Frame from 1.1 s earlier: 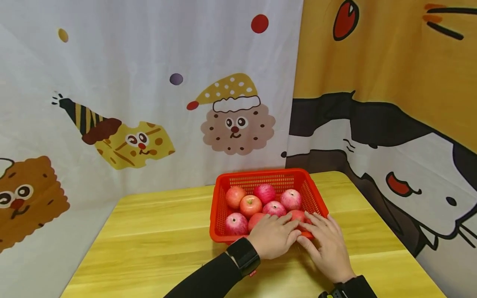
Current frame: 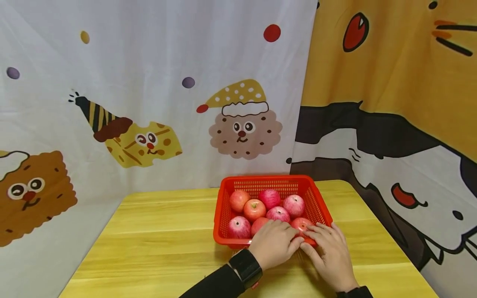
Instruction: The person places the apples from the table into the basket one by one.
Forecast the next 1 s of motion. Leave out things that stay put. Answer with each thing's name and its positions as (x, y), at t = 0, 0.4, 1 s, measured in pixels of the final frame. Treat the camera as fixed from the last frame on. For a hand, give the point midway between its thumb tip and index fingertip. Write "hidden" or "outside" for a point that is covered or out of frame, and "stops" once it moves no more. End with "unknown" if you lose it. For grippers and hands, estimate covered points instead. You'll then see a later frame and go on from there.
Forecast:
left hand: (301, 239) (292, 247) (249, 254)

